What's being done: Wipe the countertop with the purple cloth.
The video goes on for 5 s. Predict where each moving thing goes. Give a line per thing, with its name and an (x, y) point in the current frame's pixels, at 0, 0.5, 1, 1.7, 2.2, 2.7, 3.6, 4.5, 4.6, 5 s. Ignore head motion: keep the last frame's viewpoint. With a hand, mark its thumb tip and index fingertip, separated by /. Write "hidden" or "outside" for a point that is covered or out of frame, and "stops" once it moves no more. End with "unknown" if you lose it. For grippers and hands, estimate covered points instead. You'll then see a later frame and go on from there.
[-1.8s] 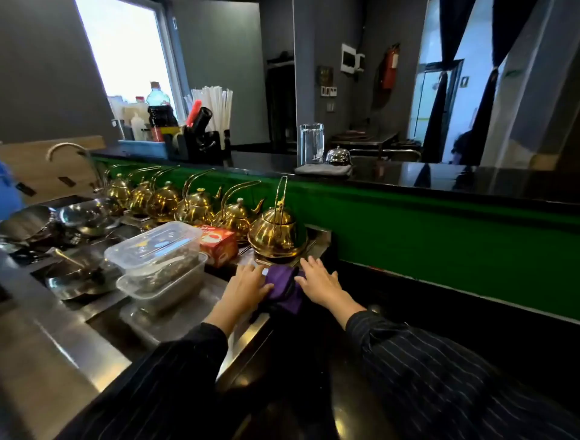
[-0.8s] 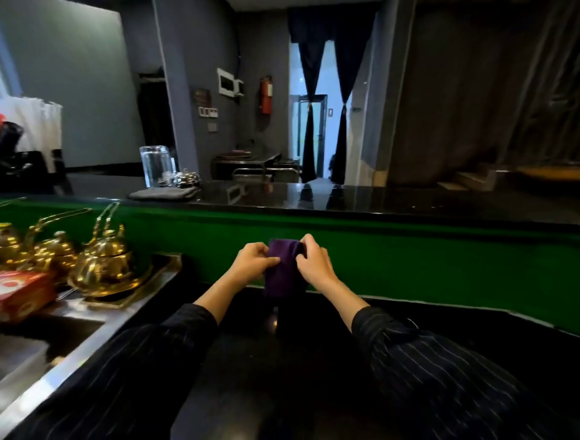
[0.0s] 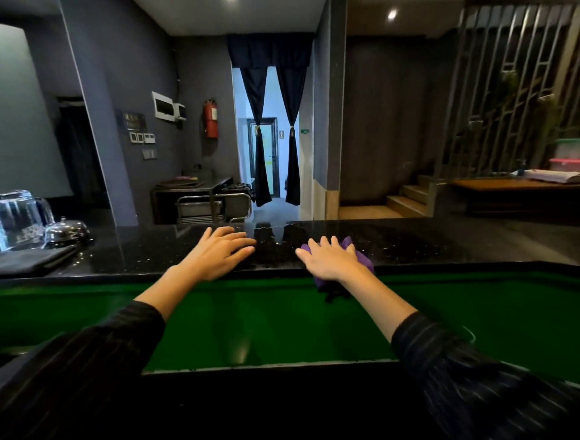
purple cloth: (344, 264) (296, 233) (297, 235) (268, 228) (272, 229) (211, 235) (222, 242) (193, 241) (201, 239) (151, 257)
left hand: (252, 249)/(254, 243) (255, 262)/(257, 246) (253, 257)/(254, 244) (252, 256)/(255, 242) (191, 280)/(204, 247) (191, 279)/(200, 245) (160, 280)/(161, 254) (122, 293)/(131, 261) (123, 301)/(129, 259) (113, 318)/(98, 255)
right hand: (298, 249)/(312, 239) (276, 230)/(282, 224) (296, 233)/(303, 244) (268, 231)/(271, 237) (269, 228)/(277, 221) (213, 237)/(216, 229) (226, 239)/(224, 233) (194, 241)/(199, 233) (184, 236)/(195, 228) (146, 260)/(141, 250)

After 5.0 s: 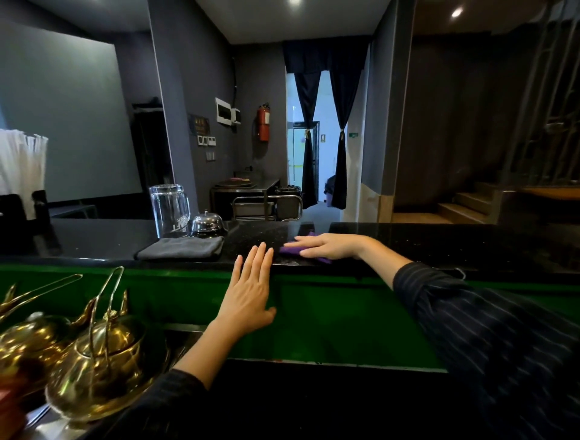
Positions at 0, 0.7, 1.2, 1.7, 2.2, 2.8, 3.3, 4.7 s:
purple cloth: (306, 249) (366, 246) (415, 250) (532, 248) (489, 237) (425, 234) (563, 248) (337, 231)
left hand: (278, 304)/(268, 245) (276, 301)/(270, 247) (407, 274)/(389, 229) (446, 257)/(435, 244) (442, 256)/(424, 243) (439, 258)/(428, 243) (446, 257)/(425, 247) (360, 268)/(350, 242)
right hand: (302, 252)/(290, 243) (365, 243)/(357, 238) (404, 247)/(390, 241) (487, 246)/(494, 237) (468, 235)/(462, 231) (406, 237)/(396, 228) (541, 245)/(526, 236) (325, 234)/(323, 228)

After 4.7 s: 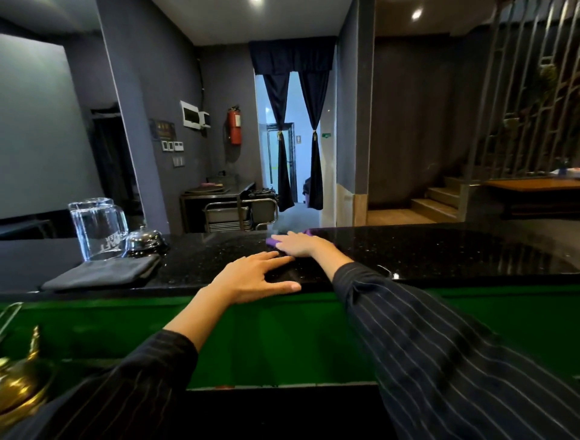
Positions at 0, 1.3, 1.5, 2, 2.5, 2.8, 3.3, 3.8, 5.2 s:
purple cloth: (288, 240) (309, 245) (224, 254) (290, 257) (299, 265) (448, 261) (397, 265) (527, 260) (371, 229)
left hand: (300, 285)/(296, 254) (206, 323)/(190, 269) (190, 333)/(186, 271) (169, 332)/(177, 272) (244, 333)/(246, 270) (338, 325)/(331, 263) (340, 325)/(336, 263) (423, 291)/(398, 261) (446, 283)/(420, 250)
right hand: (274, 245)/(275, 238) (273, 244)/(286, 236) (196, 258)/(196, 250) (245, 265)/(261, 252) (274, 264)/(265, 256) (423, 255)/(408, 245) (360, 272)/(353, 258) (487, 257)/(477, 242) (370, 233)/(372, 227)

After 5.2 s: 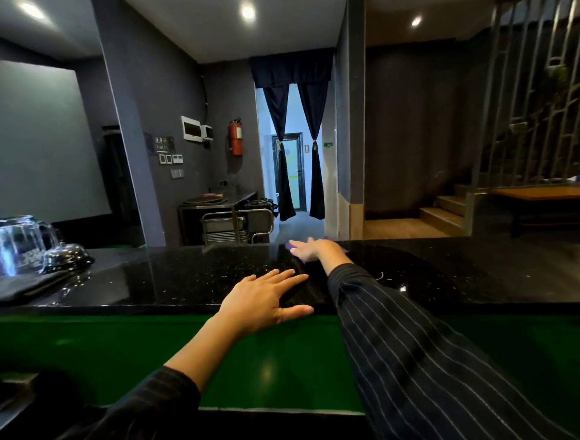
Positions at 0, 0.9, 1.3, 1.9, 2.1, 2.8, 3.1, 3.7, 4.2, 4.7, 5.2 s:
purple cloth: (294, 246) (372, 276) (395, 281) (234, 269) (293, 254) (211, 261) (268, 248) (153, 267) (119, 271) (120, 276) (232, 280)
left hand: (311, 310)/(308, 272) (308, 308)/(300, 271) (197, 311)/(214, 274) (186, 313)/(207, 279) (180, 312)/(202, 277) (160, 313)/(179, 281) (125, 317)/(158, 277) (128, 324)/(144, 294) (77, 347)/(82, 288) (30, 354)/(48, 292) (154, 346)/(172, 283)
right hand: (286, 251)/(299, 244) (328, 276)/(341, 266) (364, 275)/(367, 263) (226, 267)/(232, 260) (269, 249)/(286, 247) (206, 263)/(209, 254) (232, 248)/(257, 245) (152, 269)/(156, 260) (96, 279)/(107, 269) (82, 281)/(92, 272) (210, 279)/(214, 271)

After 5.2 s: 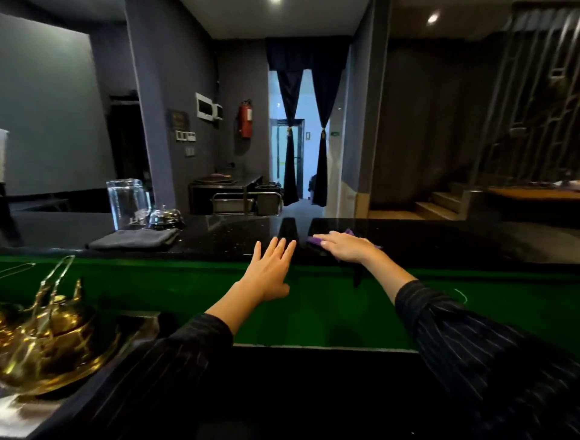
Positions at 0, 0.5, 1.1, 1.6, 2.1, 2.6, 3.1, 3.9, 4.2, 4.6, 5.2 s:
purple cloth: (335, 241) (367, 248) (448, 242) (430, 232) (346, 219) (359, 219) (329, 229) (386, 240) (358, 230) (284, 220) (301, 219)
left hand: (285, 287)/(293, 240) (328, 273)/(318, 244) (369, 258)/(365, 242) (379, 258)/(366, 241) (374, 262)/(367, 239) (375, 261)/(369, 239) (373, 262)/(367, 240) (351, 260)/(348, 242) (281, 257)/(281, 238) (278, 260)/(284, 238) (276, 260)/(282, 236)
right hand: (321, 239)/(314, 234) (336, 245)/(328, 237) (414, 241)/(415, 231) (421, 229)/(415, 226) (339, 222)/(340, 218) (357, 221)/(356, 217) (329, 228)/(319, 226) (354, 241)/(351, 230) (347, 227)/(347, 224) (266, 220)/(278, 218) (290, 221)/(303, 219)

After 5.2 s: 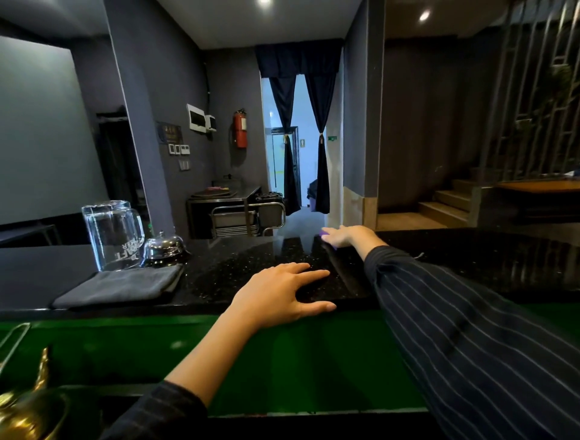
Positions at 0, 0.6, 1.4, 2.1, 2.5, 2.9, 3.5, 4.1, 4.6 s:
purple cloth: (328, 234) (288, 251) (337, 268) (470, 283) (488, 295) outside (564, 269) (438, 234) (453, 234)
left hand: (332, 306)/(331, 266) (226, 333)/(218, 287) (200, 358)/(205, 285) (345, 351)/(347, 276) (412, 332)/(399, 280) (474, 297)/(444, 267) (468, 273)/(441, 259) (466, 271)/(436, 252) (475, 269)/(428, 253)
right hand: (318, 239)/(329, 233) (280, 250)/(280, 245) (297, 272)/(300, 261) (434, 274)/(412, 264) (443, 286)/(426, 279) outside/(560, 265) (539, 258)/(515, 254) (427, 237)/(420, 230) (454, 234)/(445, 228)

